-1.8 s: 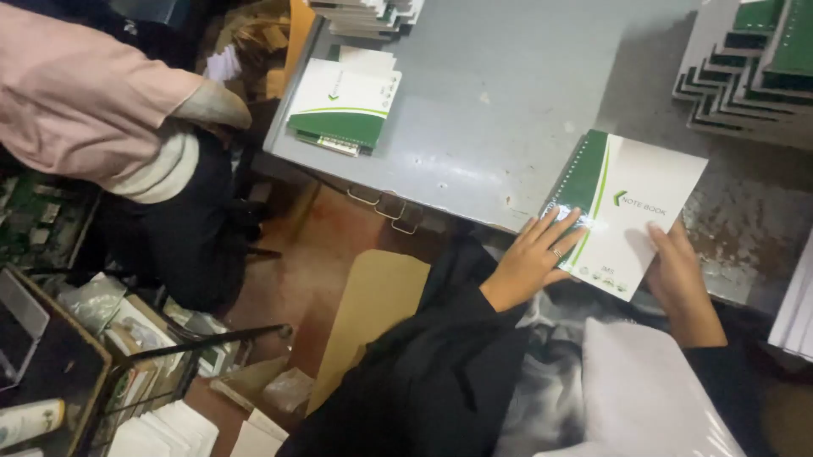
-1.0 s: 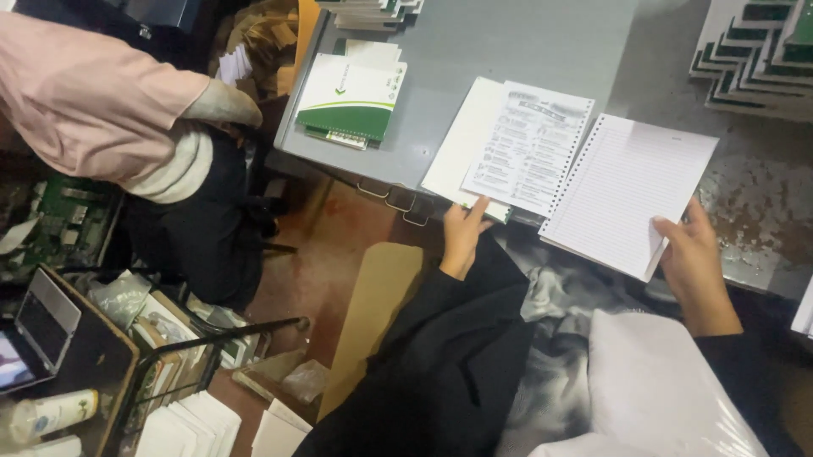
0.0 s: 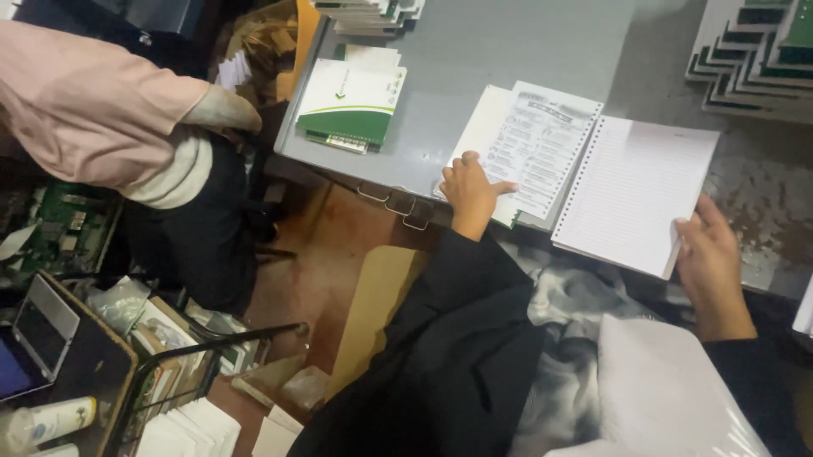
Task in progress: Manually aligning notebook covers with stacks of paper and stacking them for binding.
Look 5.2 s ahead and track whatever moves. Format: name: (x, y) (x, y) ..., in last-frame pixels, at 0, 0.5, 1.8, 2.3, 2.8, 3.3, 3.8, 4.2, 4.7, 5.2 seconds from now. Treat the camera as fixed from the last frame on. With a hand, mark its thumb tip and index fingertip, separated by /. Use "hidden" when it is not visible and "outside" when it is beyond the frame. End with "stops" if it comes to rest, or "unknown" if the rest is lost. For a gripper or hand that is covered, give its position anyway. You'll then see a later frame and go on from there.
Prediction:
green and white notebook front cover: (484, 135) (507, 144) stops
stack of punched lined pages: (635, 196) (633, 194) (629, 194) (619, 193) (585, 190) (582, 204) (534, 219) (552, 243) (589, 250) (641, 195)
white punched notebook back cover: hidden hidden hidden hidden hidden hidden (685, 208) (653, 184) stops
left hand: (516, 185)/(474, 157) (536, 187)/(467, 147) (633, 274)/(627, 212) (599, 225)/(589, 185) (590, 180)/(598, 185) (584, 187)/(594, 189) (535, 204)/(548, 203) (527, 211)/(544, 208) (544, 221)/(565, 221) (592, 202)/(579, 170)
right hand: (678, 223)/(686, 193) (677, 220)/(687, 189) (679, 220)/(686, 192) (668, 217)/(681, 183) (575, 245)/(570, 212) (548, 254)/(548, 223) (744, 215)/(762, 189) (679, 227)/(674, 210) (626, 263)/(631, 259) (683, 225)/(687, 203)

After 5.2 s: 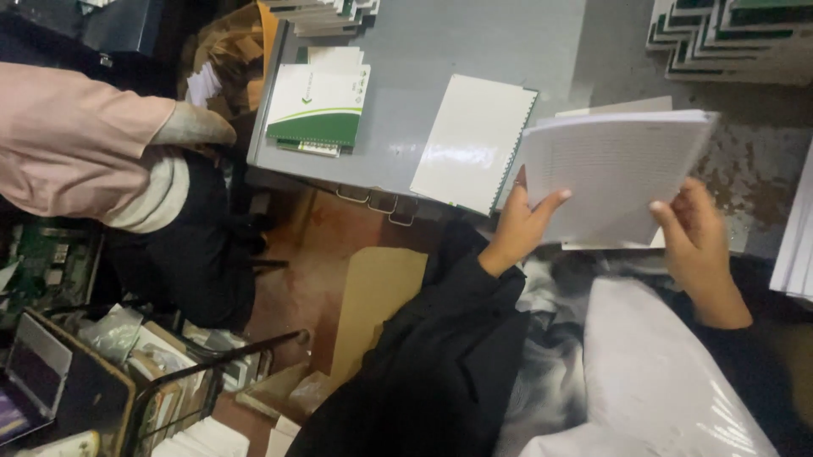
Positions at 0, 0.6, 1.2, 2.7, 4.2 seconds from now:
stack of punched lined pages: (612, 179) (658, 196) (598, 182) (621, 195) (629, 183)
left hand: (564, 191)/(550, 159) (585, 195)/(586, 145) (568, 186)/(556, 185) (588, 171)/(574, 142) (634, 177)/(638, 174)
right hand: (656, 205)/(658, 183) (679, 189)/(697, 155) (635, 203)/(654, 196) (658, 212)/(672, 204) (629, 187)/(670, 143)

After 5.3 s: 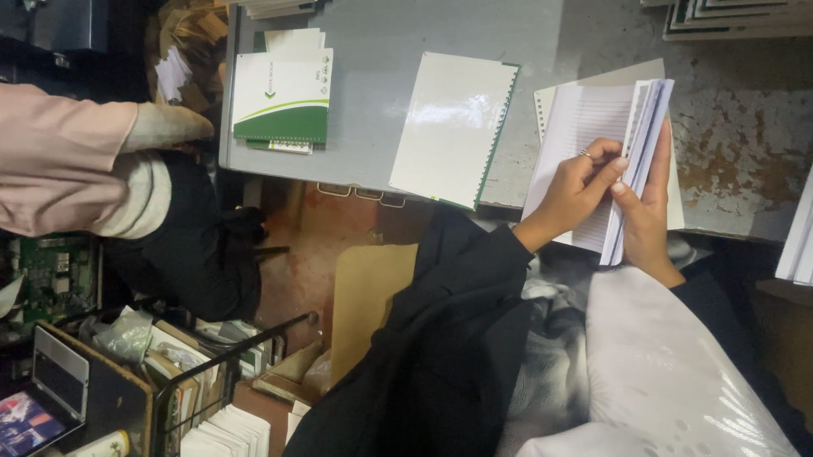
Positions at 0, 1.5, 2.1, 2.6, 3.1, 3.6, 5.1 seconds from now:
left hand: (623, 164)/(631, 155) (626, 166)/(630, 163) (624, 164)/(629, 159) (626, 166)/(631, 157) (626, 163)/(633, 157) (628, 165)/(632, 156) (575, 155)/(556, 119)
right hand: (616, 178)/(665, 123) (614, 178)/(664, 123) (615, 179)/(664, 124) (615, 178)/(664, 122) (613, 179)/(665, 119) (611, 179)/(666, 123) (639, 211)/(642, 186)

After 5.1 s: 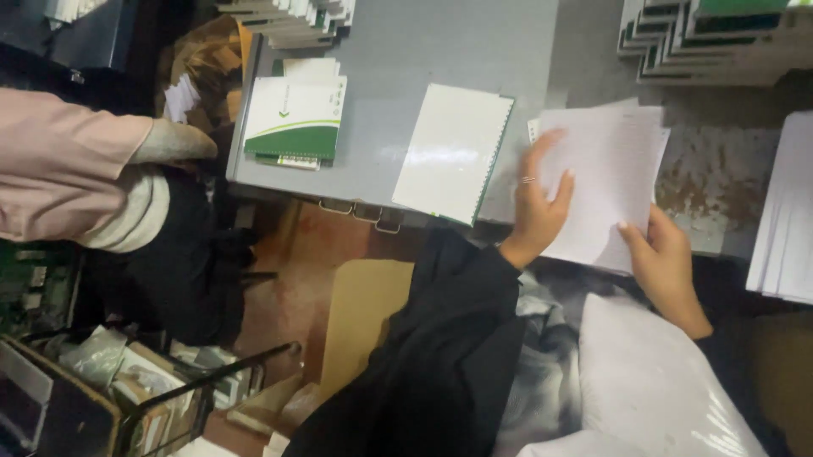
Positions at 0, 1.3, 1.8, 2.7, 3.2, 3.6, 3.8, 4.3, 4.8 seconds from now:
stack of punched lined pages: (597, 188) (616, 187) (610, 192) (600, 200) (596, 174) (592, 191) (593, 198) (597, 197) (593, 174)
white punched notebook back cover: (535, 128) (535, 128) (577, 173) (590, 152) stops
left hand: (570, 167)/(554, 135) (559, 198)/(568, 176) (583, 228)/(552, 168) (535, 193)/(531, 170) (525, 182)/(509, 150) (509, 192)/(512, 158) (505, 184)/(514, 159) (509, 181)/(518, 159) (503, 177)/(504, 161)
right hand: (627, 223)/(628, 203) (672, 237)/(685, 250) unknown

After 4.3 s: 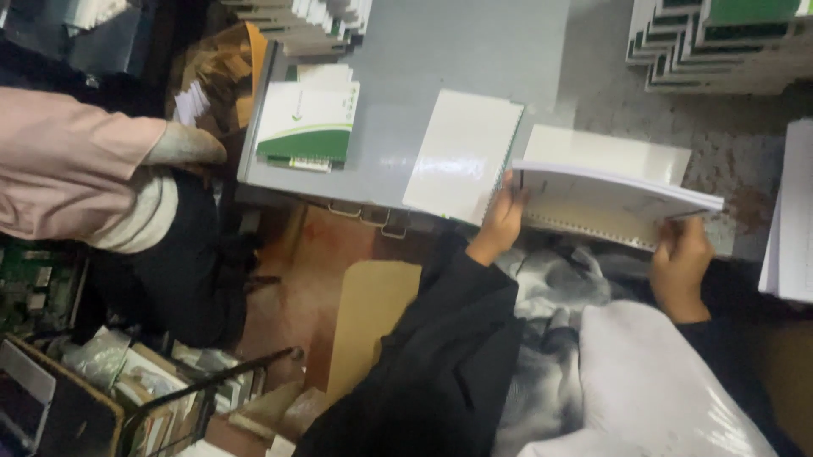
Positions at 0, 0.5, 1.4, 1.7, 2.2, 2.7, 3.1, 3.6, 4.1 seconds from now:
stack of punched lined pages: (615, 198) (611, 175) (602, 185) (603, 185) (603, 183) (604, 184) stops
left hand: (526, 183)/(535, 161) (520, 178)/(520, 163) (519, 175)/(520, 169) (521, 178)/(520, 167) (516, 184)/(517, 176) (515, 183)/(517, 175) (519, 187)/(517, 175) (520, 189)/(516, 175) (488, 235)/(457, 164)
right hand: (671, 227)/(672, 222) (669, 221)/(686, 204) (682, 212)/(675, 218) (686, 214)/(680, 213) (685, 223)/(681, 217) (678, 230)/(676, 219) (673, 232)/(676, 220) (654, 234)/(666, 246) (691, 261)/(699, 204)

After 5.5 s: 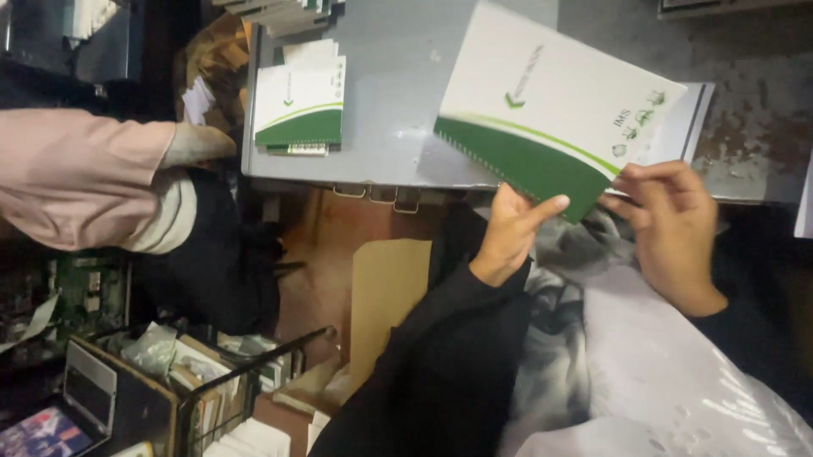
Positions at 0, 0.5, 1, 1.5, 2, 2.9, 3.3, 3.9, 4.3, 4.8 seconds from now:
green and white notebook front cover: (556, 112) (618, 128) (613, 139) (613, 139) (611, 140) (599, 188) (625, 167) (613, 140) (638, 123) outside
stack of punched lined pages: (680, 124) hidden hidden hidden hidden hidden (628, 144) (613, 120) hidden hidden
white punched notebook back cover: hidden hidden hidden hidden hidden hidden (631, 137) (613, 114) hidden hidden
left hand: (564, 200)/(544, 161) (511, 147)/(502, 122) (517, 148)/(515, 127) (519, 150)/(515, 129) (507, 157)/(512, 147) (514, 203)/(520, 197) (508, 178)/(508, 163) (510, 156)/(514, 147) (523, 166)/(527, 131) outside
right hand: (629, 187)/(637, 180) (705, 147)/(718, 110) (683, 163)/(709, 132) (683, 163)/(700, 132) (703, 174)/(743, 145) (659, 229)/(704, 201) (677, 187)/(698, 189) (678, 166)/(690, 160) (723, 182)/(744, 132) outside

